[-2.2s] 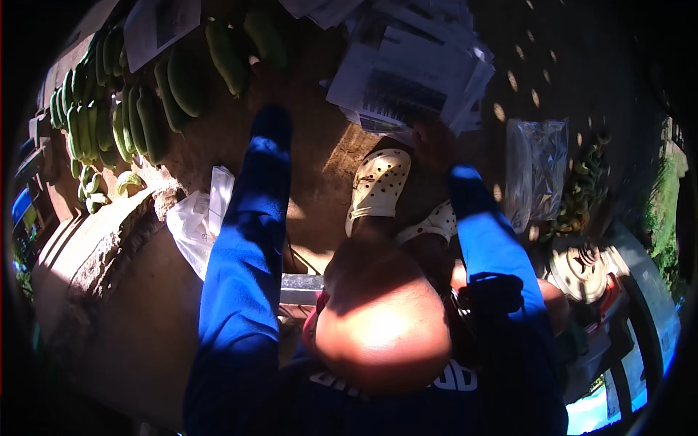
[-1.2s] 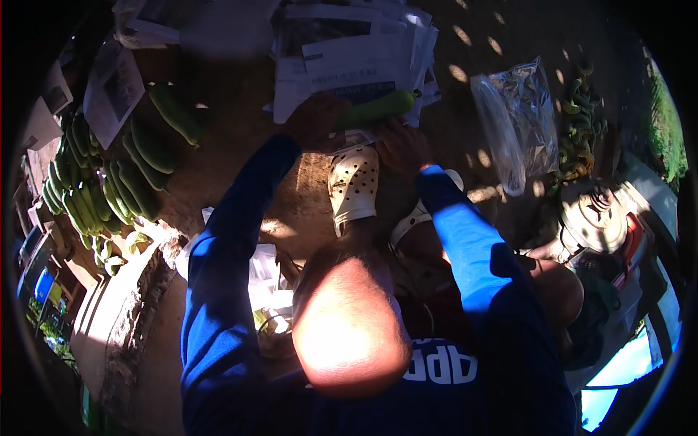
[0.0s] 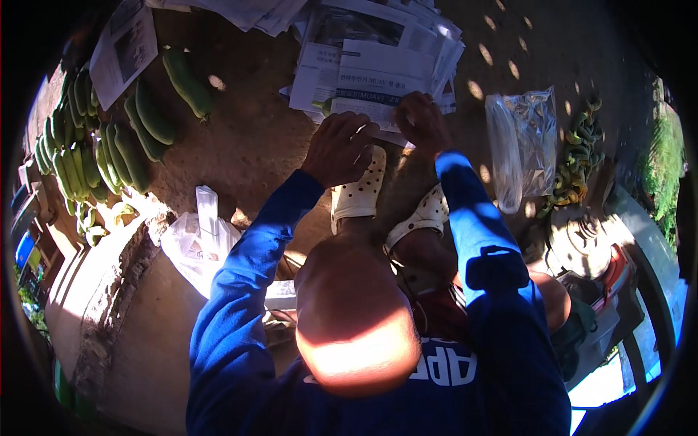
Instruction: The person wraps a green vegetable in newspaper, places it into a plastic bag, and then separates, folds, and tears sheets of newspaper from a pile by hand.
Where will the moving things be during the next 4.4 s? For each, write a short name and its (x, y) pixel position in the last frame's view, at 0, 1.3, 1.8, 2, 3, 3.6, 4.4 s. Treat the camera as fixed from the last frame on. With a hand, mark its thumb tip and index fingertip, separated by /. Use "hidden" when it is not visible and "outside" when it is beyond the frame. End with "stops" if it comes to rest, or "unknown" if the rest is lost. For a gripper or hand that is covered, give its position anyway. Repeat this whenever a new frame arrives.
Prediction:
green gourd: (371, 116) (382, 81) (384, 56) (387, 43) (460, 201) (481, 185) (502, 162)
newspaper sheet with dark photo and headline: (380, 87) (383, 68) (384, 53) (386, 41) (462, 200) (481, 185) (502, 162)
clear plastic bag: (521, 145) (521, 145) (521, 145) (521, 145) (521, 145) (521, 145) (529, 122)
left hand: (366, 148)/(374, 126) (380, 107)/(390, 75) (379, 77)/(389, 41) (377, 65)/(385, 34) (425, 199)/(451, 161) (436, 186)/(457, 155) (479, 172)/(466, 155)
right hand: (401, 113)/(404, 112) (387, 90)/(398, 61) (387, 78)/(398, 44) (392, 64)/(400, 40) (457, 222)/(464, 205) (463, 189)/(453, 188) (517, 161)/(528, 153)

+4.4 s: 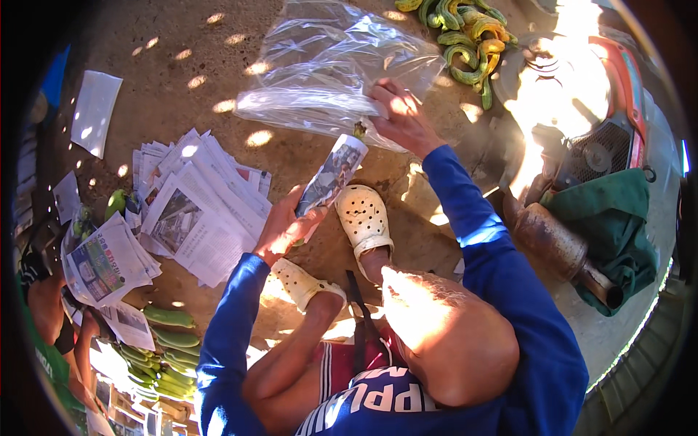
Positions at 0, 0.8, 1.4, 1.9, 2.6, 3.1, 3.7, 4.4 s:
green gourd: (330, 178) (346, 141) (369, 128) (366, 123) (358, 106) stops
newspaper sheet with dark photo and headline: (330, 178) (349, 137) (370, 118) (367, 115) (360, 100) stops
clear plastic bag: (338, 71) (290, 87) (295, 79) (296, 76) (286, 92) (301, 77) (281, 100) (281, 100)
left hand: (326, 211)/(317, 193) (341, 127)/(350, 125) (368, 119)/(379, 119) (366, 120)/(371, 125) (276, 157)/(263, 142) (255, 270)/(248, 253) (222, 283)/(219, 281) (224, 274)/(226, 271)
right hand: (374, 118)/(373, 97) (372, 114)/(377, 99) (368, 132)/(384, 102) (369, 123)/(388, 102) (386, 102)/(403, 94) (387, 97)/(400, 82) (406, 100)/(413, 74) (236, 265)/(219, 251)

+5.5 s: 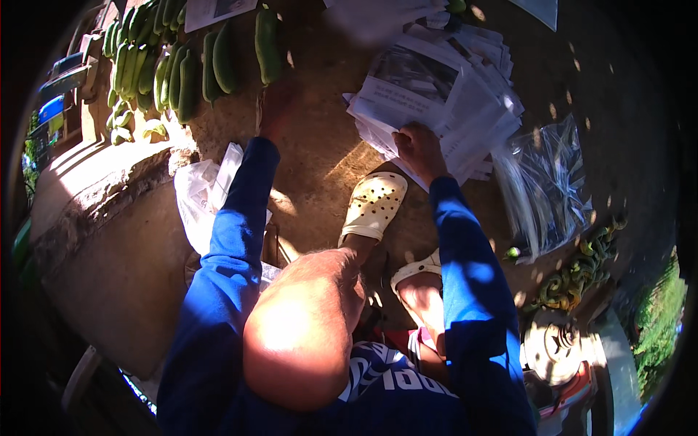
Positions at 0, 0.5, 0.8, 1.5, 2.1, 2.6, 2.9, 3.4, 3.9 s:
green gourd: (267, 45) (264, 38) (263, 42) (402, 135) (392, 145) (385, 124) (390, 118) (391, 109) (398, 100)
left hand: (294, 84)/(291, 80) (285, 58)/(250, 55) (275, 61)/(265, 62) (372, 149)/(383, 120) (371, 154)/(385, 131) (370, 150)/(375, 128) (395, 149)/(399, 117) (398, 130)/(404, 101) (402, 118)/(412, 91)
right hand: (397, 137)/(402, 139) (398, 155)/(402, 146) (401, 157)/(403, 149) (403, 167)/(406, 162) (402, 168)/(404, 163) (410, 129)/(413, 124) (411, 119)/(414, 114) (417, 138)/(423, 122) (410, 124)/(424, 107)

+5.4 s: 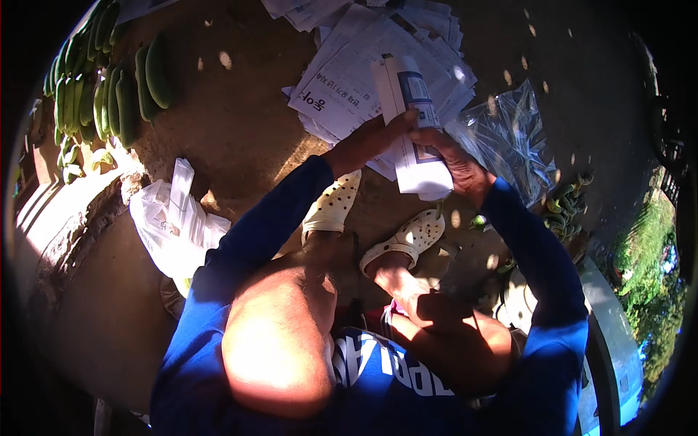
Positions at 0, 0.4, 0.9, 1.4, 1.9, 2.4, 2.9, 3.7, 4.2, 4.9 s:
green gourd: (413, 129) (482, 195) (460, 217) (503, 219) (501, 199) stops
newspaper sheet with large gray photo: (413, 129) (481, 195) (458, 216) (502, 218) (501, 199) (507, 198) (500, 198) stops
clear plastic bag: (505, 144) (505, 144) (506, 153) stops
newspaper sheet with masthead and color advert: (354, 78) (354, 78) (354, 78) (354, 78) (354, 78) (354, 78) (354, 78) (354, 78) (373, 84) (370, 85)
left hand: (409, 117)/(411, 127) (442, 181)/(439, 186) (429, 223)/(414, 200) (498, 220)/(491, 201) (494, 206)/(492, 196) (497, 199)/(493, 196) (373, 191)/(376, 180) (221, 176)/(222, 177) (296, 120)/(299, 99) (300, 116)/(300, 101)
right hand: (417, 134)/(399, 137) (447, 197)/(406, 186) (483, 208)/(501, 200) (503, 216)/(510, 216) (501, 209)/(509, 208) (505, 209)/(514, 201) (494, 202)/(510, 199) (414, 178)/(421, 154) (349, 142)/(363, 111) (350, 143)/(362, 113)

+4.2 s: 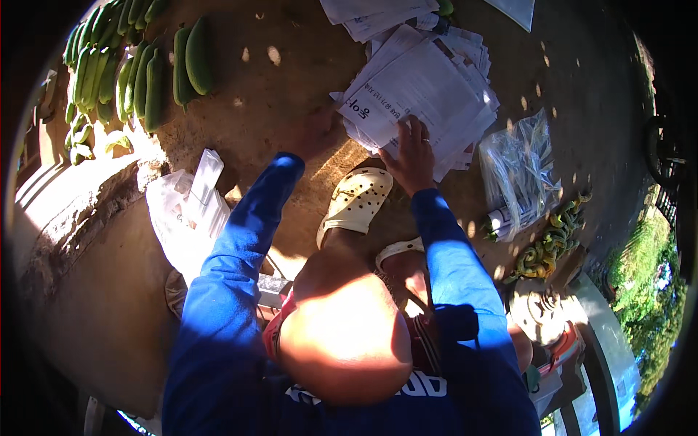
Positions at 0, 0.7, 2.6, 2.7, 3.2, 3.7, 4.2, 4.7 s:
left hand: (339, 125)/(343, 105) (343, 121)/(343, 107) (354, 123)/(362, 119) (355, 123)/(361, 119) (353, 120)/(362, 121) (353, 116)/(362, 119) (351, 113)/(360, 126) (352, 113)/(361, 126)
right hand: (385, 151)/(402, 124) (387, 152)/(402, 125) (368, 126)/(375, 112) stops

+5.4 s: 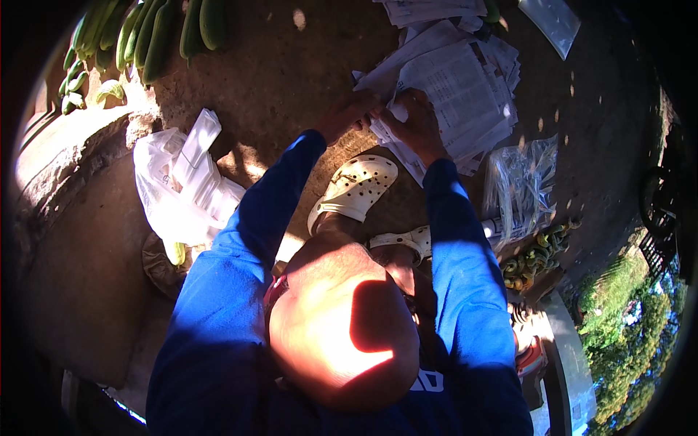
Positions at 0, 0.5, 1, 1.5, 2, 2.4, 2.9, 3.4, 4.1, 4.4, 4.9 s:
newspaper sheet with masthead and color advert: (447, 98) (447, 98) (446, 97) (446, 97) (446, 97) (447, 97) (450, 100) (449, 97) (485, 95) (442, 113) (447, 116)
left hand: (371, 99)/(377, 111) (371, 98)/(375, 110) (370, 97)/(375, 111) (371, 97)/(376, 112) (371, 99)/(376, 112) (372, 96)/(376, 111) (376, 94)/(378, 109) (372, 95)/(381, 110) (405, 102)/(418, 84) (376, 96)/(383, 115) (378, 108)/(379, 114)
right hand: (381, 114)/(395, 105) (383, 113)/(391, 106) (380, 112)/(392, 104) (380, 111)/(393, 104) (380, 113)/(392, 103) (379, 112)/(392, 103) (376, 114)/(392, 106) (389, 111)/(400, 107) (493, 173)/(484, 157) (416, 184)/(423, 167) (418, 167)/(416, 189)

